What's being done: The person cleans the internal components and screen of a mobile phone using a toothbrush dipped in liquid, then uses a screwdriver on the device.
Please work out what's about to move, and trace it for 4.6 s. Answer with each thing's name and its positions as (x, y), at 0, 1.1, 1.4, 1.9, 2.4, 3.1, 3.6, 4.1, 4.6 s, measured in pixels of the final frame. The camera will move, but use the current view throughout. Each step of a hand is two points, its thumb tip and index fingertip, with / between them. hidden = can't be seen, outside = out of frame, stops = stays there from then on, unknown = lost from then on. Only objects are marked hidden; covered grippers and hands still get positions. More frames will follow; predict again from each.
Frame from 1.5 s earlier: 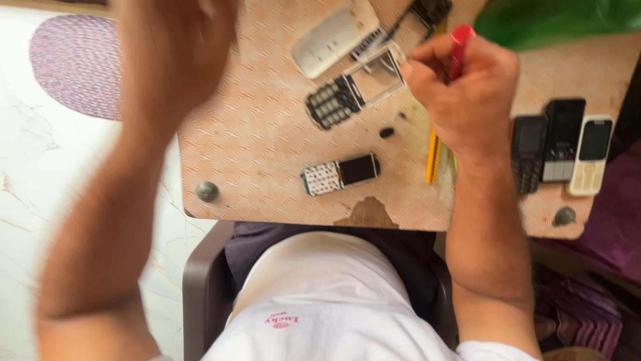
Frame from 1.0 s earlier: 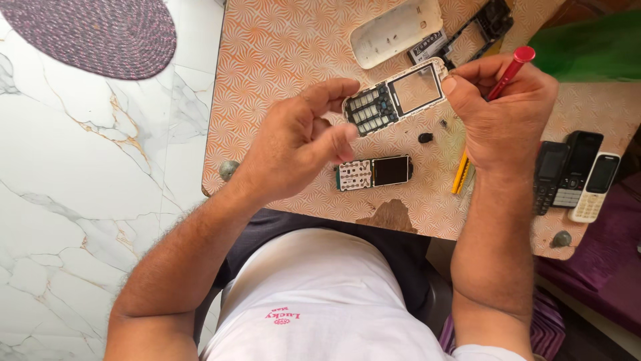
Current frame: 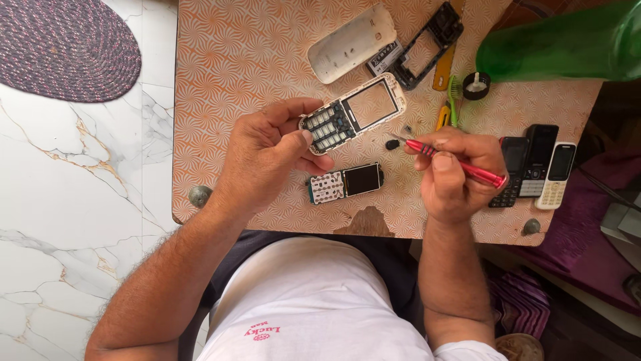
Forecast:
white phone front housing with keypad: (353, 113) (352, 111) (354, 110) (360, 117) (362, 116) (363, 119) (369, 127) stops
red precision screwdriver: (451, 160) (384, 174) (375, 174) (366, 165) (437, 137) (502, 138) (465, 106) (506, 135) (456, 120)
left hand: (305, 132)/(321, 107) (309, 133)/(322, 101) (312, 138)/(323, 101) (318, 146)/(332, 108) (316, 141)/(331, 108) (316, 147)/(331, 110) (320, 153)/(337, 117) stops
right hand: (444, 155)/(451, 143) (370, 170)/(380, 160) (356, 175)/(368, 161) (349, 167)/(358, 157) (419, 133)/(432, 122) (509, 124)/(487, 120) (434, 110)/(421, 97) (536, 135)/(496, 122) (455, 116)/(453, 109)

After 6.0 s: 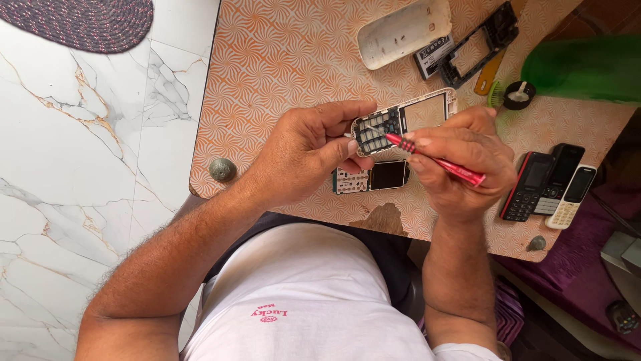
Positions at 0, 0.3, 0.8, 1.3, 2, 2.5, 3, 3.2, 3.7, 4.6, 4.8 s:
white phone front housing with keypad: (403, 121) (403, 118) (402, 107) (402, 107) (397, 112) outside outside outside outside (374, 1) (415, 99)
red precision screwdriver: (429, 156) (416, 166) (445, 168) (482, 158) (510, 136) (527, 147) (533, 144) (533, 141) (527, 145) (544, 144) (547, 146)
white phone back cover: (404, 32) (404, 32) (404, 32) (404, 32) (404, 32) (404, 32) (404, 32) (404, 32) (374, 43) (373, 61) (373, 61)
left hand: (352, 142)/(372, 105) (351, 140)/(370, 103) (348, 134)/(365, 95) (347, 132)/(366, 94) (345, 138)/(362, 100) (294, 2)/outside (361, 25)/outside (362, 73)/outside (335, 74)/outside (330, 41)/outside (358, 123)/(374, 52)
right hand: (406, 160)/(419, 147) (396, 170)/(409, 153) (427, 161)/(436, 156) (466, 152)/(475, 145) (493, 131)/(510, 123) (518, 140)/(528, 133) (526, 137)/(535, 132) (525, 134)/(534, 129) (519, 136)/(529, 130) (540, 149)/(546, 127) (530, 135)/(530, 109)

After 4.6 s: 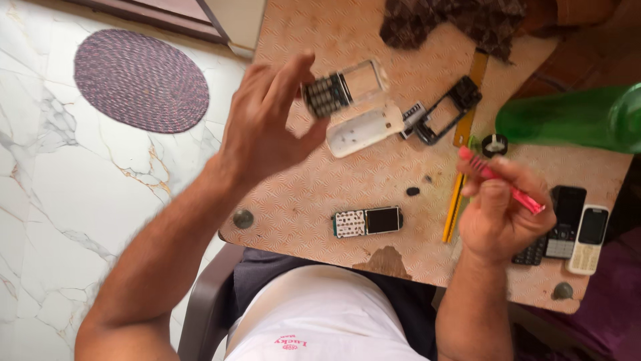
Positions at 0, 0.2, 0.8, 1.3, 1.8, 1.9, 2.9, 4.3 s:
white phone front housing with keypad: (345, 88) (377, 149) (384, 174) (371, 166) (369, 165) (373, 165) stops
red precision screwdriver: (498, 178) (503, 181) (470, 155) (433, 217) (374, 214) (374, 213) (379, 213) (402, 215)
left hand: (320, 115)/(308, 54) (342, 170)/(334, 121) (353, 211)/(351, 156) (342, 199)/(339, 152) stops
right hand: (494, 183)/(498, 165) (485, 172)/(484, 152) (431, 165)/(448, 157) (463, 232)/(422, 218) (381, 236)/(362, 218) (377, 236)/(360, 217) (388, 236)/(371, 218) (410, 235)/(389, 217)

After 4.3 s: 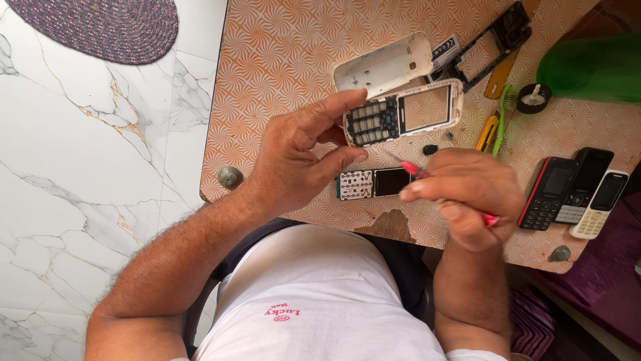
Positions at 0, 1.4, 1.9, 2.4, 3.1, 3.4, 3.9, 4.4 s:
white phone front housing with keypad: (403, 113) (407, 119) (408, 120) (408, 123) (410, 127) (412, 127) (411, 123) (406, 112)
red precision screwdriver: (436, 183) (500, 153) (486, 164) (474, 163) (434, 168) (418, 170) (407, 178) (417, 187)
left hand: (363, 156)/(365, 95) (364, 159)/(369, 99) (365, 161)/(369, 102) (365, 161)/(371, 100) (368, 165)/(375, 104) (368, 164)/(377, 104) (371, 164)/(375, 100) (364, 157)/(364, 93)
right hand: (443, 208)/(420, 186) (493, 166)/(488, 138) (481, 178)/(472, 152) (467, 179)/(458, 152) (427, 186)/(416, 161) (408, 188)/(398, 162) (401, 205)/(390, 177) (413, 210)/(400, 186)

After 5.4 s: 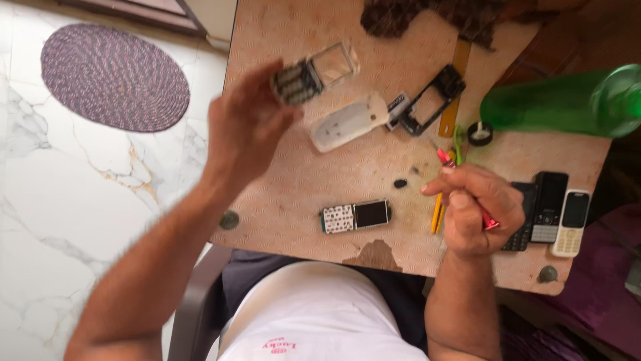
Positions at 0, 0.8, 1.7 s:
white phone front housing with keypad: (314, 73) (318, 51) (318, 51)
red precision screwdriver: (463, 183) (376, 183) (407, 162)
white phone back cover: (348, 121) (337, 122) (334, 103)
left hand: (297, 113)/(281, 63) (318, 150)/(304, 87) (320, 135)/(306, 78)
right hand: (461, 196)/(450, 173) (372, 194)/(364, 169) (399, 159)/(400, 146)

